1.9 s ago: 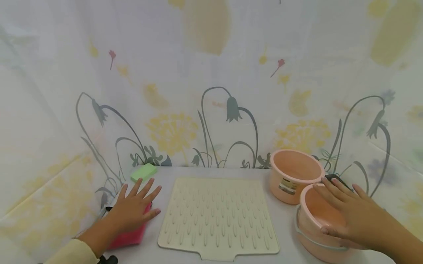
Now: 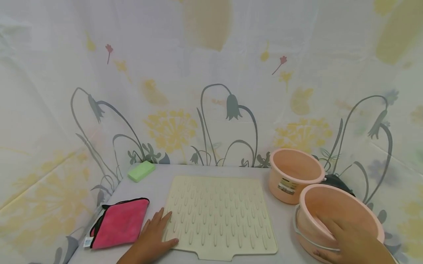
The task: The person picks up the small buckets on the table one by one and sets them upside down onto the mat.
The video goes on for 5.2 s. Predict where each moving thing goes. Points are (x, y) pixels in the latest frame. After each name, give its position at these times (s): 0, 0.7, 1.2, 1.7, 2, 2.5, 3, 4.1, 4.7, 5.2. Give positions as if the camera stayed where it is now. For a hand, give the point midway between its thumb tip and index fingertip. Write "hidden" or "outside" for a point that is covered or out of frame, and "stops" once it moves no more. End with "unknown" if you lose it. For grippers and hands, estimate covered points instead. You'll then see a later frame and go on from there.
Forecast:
small pink bucket with grey handle: (335, 225) (335, 225) (335, 225) (334, 225) (334, 225) (317, 220) (295, 207) (259, 183) (251, 179) (247, 182)
right hand: (315, 235) (323, 244) (323, 245) unknown

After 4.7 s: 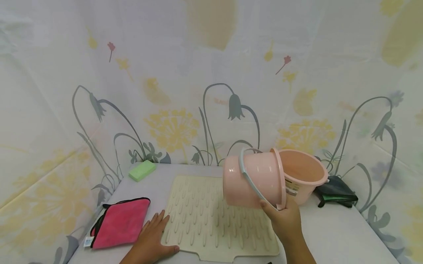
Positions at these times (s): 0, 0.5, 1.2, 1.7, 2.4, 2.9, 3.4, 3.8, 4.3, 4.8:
small pink bucket with grey handle: (254, 180) (250, 184) (244, 189) (243, 192) (241, 194) (238, 195) (235, 195) (229, 193) (219, 190) (207, 185)
right hand: (264, 193) (259, 195) (255, 202) (253, 204) (252, 207) (248, 208) (246, 210) (249, 209) (255, 216) (261, 229)

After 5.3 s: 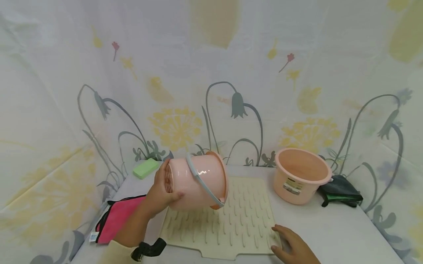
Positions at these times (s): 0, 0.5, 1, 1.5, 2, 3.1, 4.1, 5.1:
small pink bucket with grey handle: (198, 181) (180, 177) (169, 178) (166, 179) (174, 185) (187, 195) (192, 197) (193, 197)
left hand: (180, 173) (162, 167) (153, 167) (153, 168) (167, 172) (192, 176) (206, 183) (204, 177)

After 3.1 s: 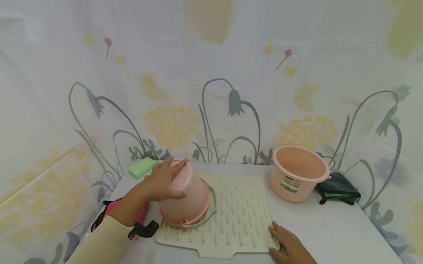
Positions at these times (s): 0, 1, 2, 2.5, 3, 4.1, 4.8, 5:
left hand: (189, 175) (203, 182) (200, 176) (185, 178) (176, 197) (174, 228) stops

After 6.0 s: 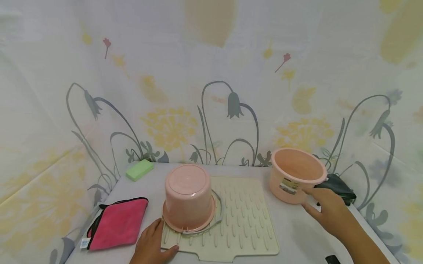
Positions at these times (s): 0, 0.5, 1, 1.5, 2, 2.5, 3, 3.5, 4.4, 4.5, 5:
small pink bucket with label: (296, 176) (296, 176) (294, 175) (294, 174) (297, 175) (298, 179) (295, 180) (291, 179) (276, 188) (275, 189) (273, 194)
right hand: (301, 196) (306, 178) (296, 175) (298, 182) (297, 183) (299, 182) (299, 184) (300, 187) (298, 197) (299, 198) (300, 204)

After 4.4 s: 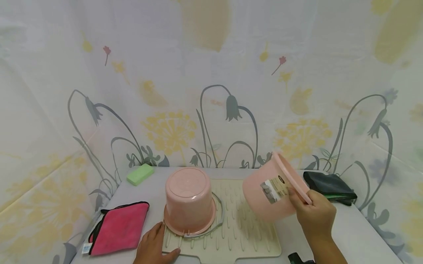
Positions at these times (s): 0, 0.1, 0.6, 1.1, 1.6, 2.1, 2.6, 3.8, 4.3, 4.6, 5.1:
small pink bucket with label: (276, 189) (275, 190) (273, 196) (270, 201) (268, 203) (266, 206) (264, 207) (268, 207) (267, 208) (266, 208) (261, 198)
right hand: (298, 198) (299, 199) (300, 205) (298, 208) (297, 210) (295, 210) (293, 211) (299, 213) (298, 214) (298, 213) (301, 208)

